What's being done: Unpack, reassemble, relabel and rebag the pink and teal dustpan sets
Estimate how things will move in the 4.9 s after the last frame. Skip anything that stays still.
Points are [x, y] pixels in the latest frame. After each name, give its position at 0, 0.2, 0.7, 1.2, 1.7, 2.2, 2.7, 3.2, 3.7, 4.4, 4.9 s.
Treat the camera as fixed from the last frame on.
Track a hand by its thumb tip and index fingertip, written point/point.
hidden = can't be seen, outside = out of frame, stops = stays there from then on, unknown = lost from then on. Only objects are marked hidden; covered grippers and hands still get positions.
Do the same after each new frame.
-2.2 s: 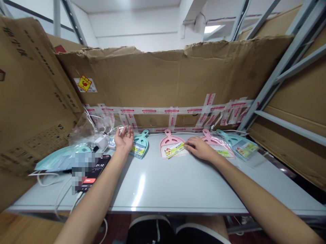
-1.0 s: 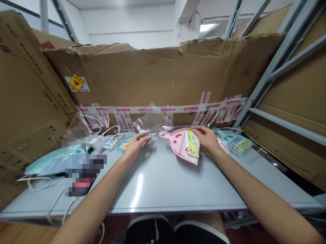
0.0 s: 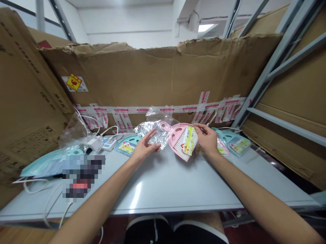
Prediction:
pink dustpan and brush set: [182, 140] [179, 143] [185, 141] [178, 153] [171, 139] [172, 142] [167, 150] [167, 152] [176, 141] [174, 141] [174, 143]
clear plastic bag: [154, 129] [158, 129] [164, 136] [165, 159] [165, 148] [165, 149] [164, 154] [166, 156] [178, 143] stops
left hand: [161, 145]/[157, 128] [165, 149]/[161, 131] [152, 156]/[156, 154] [162, 151]/[162, 149] [157, 142]/[158, 141] [156, 141]/[158, 140] [152, 139]/[158, 141] [154, 140]/[160, 143] [160, 144]/[162, 146] [158, 147]/[161, 146] [157, 147]/[159, 146]
right hand: [194, 127]/[193, 125] [190, 129]/[188, 127] [192, 127]/[192, 126] [181, 135]/[180, 134] [181, 142]/[179, 130] [182, 137]/[178, 131] [178, 144]/[175, 140] [178, 143]/[175, 143] [190, 127]/[185, 132] [194, 126]/[191, 131] [190, 133]/[195, 138]

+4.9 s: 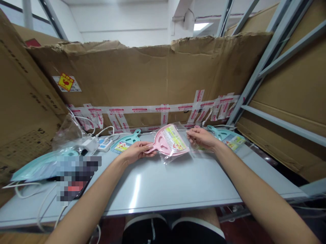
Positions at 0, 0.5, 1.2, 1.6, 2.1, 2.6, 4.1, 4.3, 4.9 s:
pink dustpan and brush set: [170, 142] [168, 165] [171, 148] [174, 144] [172, 145] stops
clear plastic bag: [176, 142] [174, 168] [174, 154] [175, 149] [173, 150] stops
clear plastic bag: [67, 132] [67, 132] [67, 132] [67, 132] [67, 132] [67, 132] [167, 138] [166, 140] [143, 116]
left hand: [153, 147]/[155, 146] [152, 152]/[154, 151] [148, 137]/[148, 136] [146, 137]/[144, 136] [114, 133]/[115, 132] [101, 122]/[94, 115] [149, 137]/[148, 134] [146, 134]/[147, 136] [130, 128]/[128, 125]
right hand: [186, 132]/[190, 137] [185, 128]/[185, 131] [180, 139]/[180, 133] [185, 139]/[183, 137] [182, 138]/[181, 138] [181, 138]/[180, 139] [174, 141]/[175, 125] [177, 134]/[176, 135] [164, 138]/[161, 140]

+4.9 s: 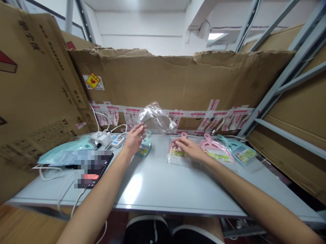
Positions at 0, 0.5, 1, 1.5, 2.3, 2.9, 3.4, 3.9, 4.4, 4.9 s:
teal dustpan and brush set: [143, 146] [139, 147] [151, 152] [200, 143] [190, 152] [184, 143] stops
clear plastic bag: [156, 118] [138, 114] [138, 118] [154, 137] [162, 146] [165, 142] stops
left hand: [145, 128]/[143, 124] [130, 123]/[127, 121] [132, 125]/[130, 122] [148, 134]/[146, 131] [163, 144]/[163, 139] [163, 139]/[162, 138] [162, 138]/[161, 136] [163, 139]/[163, 138] stops
right hand: [176, 141]/[172, 143] [151, 149]/[151, 150] [168, 145]/[165, 142] [202, 134]/[201, 134] [192, 138]/[190, 138] [188, 136]/[187, 127] [186, 152]/[184, 129] [184, 155]/[183, 131] [185, 140]/[187, 126] [187, 137]/[191, 123]

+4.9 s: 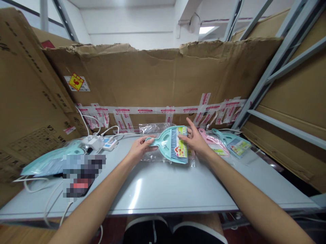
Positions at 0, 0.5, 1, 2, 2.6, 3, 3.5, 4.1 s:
teal dustpan and brush set: [173, 144] [174, 148] [175, 141] [170, 145] [172, 146] [168, 150] [168, 146] [174, 142]
clear plastic bag: [157, 142] [160, 143] [159, 141] [160, 147] [162, 148] [161, 152] [164, 148] [174, 142]
left hand: [155, 139]/[156, 137] [157, 141]/[158, 139] [156, 139]/[157, 137] [154, 138]/[158, 137] [159, 148]/[160, 143] [160, 149]/[162, 143] [157, 146]/[159, 142] [162, 162]/[167, 153]
right hand: [179, 135]/[183, 119] [182, 132]/[184, 132] [183, 129]/[183, 125] [179, 149]/[174, 130] [177, 157]/[171, 134] [174, 153]/[169, 136] unknown

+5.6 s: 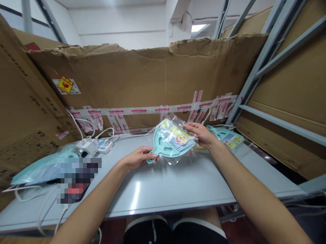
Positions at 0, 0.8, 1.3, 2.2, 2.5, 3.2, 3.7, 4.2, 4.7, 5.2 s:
teal dustpan and brush set: [171, 140] [171, 138] [170, 138] [171, 139] [168, 132] [150, 137] [144, 145] [148, 145] [142, 144] [142, 144]
clear plastic bag: [174, 139] [173, 137] [172, 137] [173, 139] [172, 134] [152, 138] [144, 148] [147, 149] [141, 147] [141, 147]
left hand: [158, 156]/[159, 158] [157, 152]/[156, 157] [157, 152]/[156, 156] [153, 143]/[152, 148] [156, 142]/[161, 146] [141, 138]/[139, 139] [139, 145]/[139, 142] [153, 147]/[155, 143] [164, 159]/[167, 149] [163, 159]/[166, 151]
right hand: [184, 126]/[183, 128] [184, 126]/[182, 129] [183, 129]/[180, 129] [179, 137]/[177, 131] [176, 132]/[177, 128] [172, 131]/[172, 132] [176, 139]/[176, 136] [175, 140]/[173, 138] [163, 153]/[160, 143] [163, 152]/[160, 144]

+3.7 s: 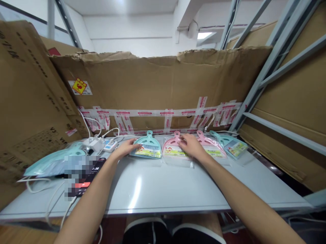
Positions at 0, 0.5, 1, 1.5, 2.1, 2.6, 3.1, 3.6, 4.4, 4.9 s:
left hand: [143, 146]/[142, 143] [157, 148]/[159, 145] [167, 161]/[170, 152] [166, 161]/[169, 153] [173, 153]/[170, 154] [167, 142]/[170, 146] [171, 156]/[175, 145] [171, 156]/[175, 146] [171, 156]/[175, 147] [171, 156]/[174, 149]
right hand: [179, 142]/[179, 140] [178, 143]/[176, 141] [165, 155]/[163, 145] [166, 154]/[163, 146] [168, 156]/[163, 149] [171, 153]/[168, 151] [173, 152]/[169, 150] [174, 151]/[170, 151] [175, 151]/[171, 152] [183, 140]/[182, 138]

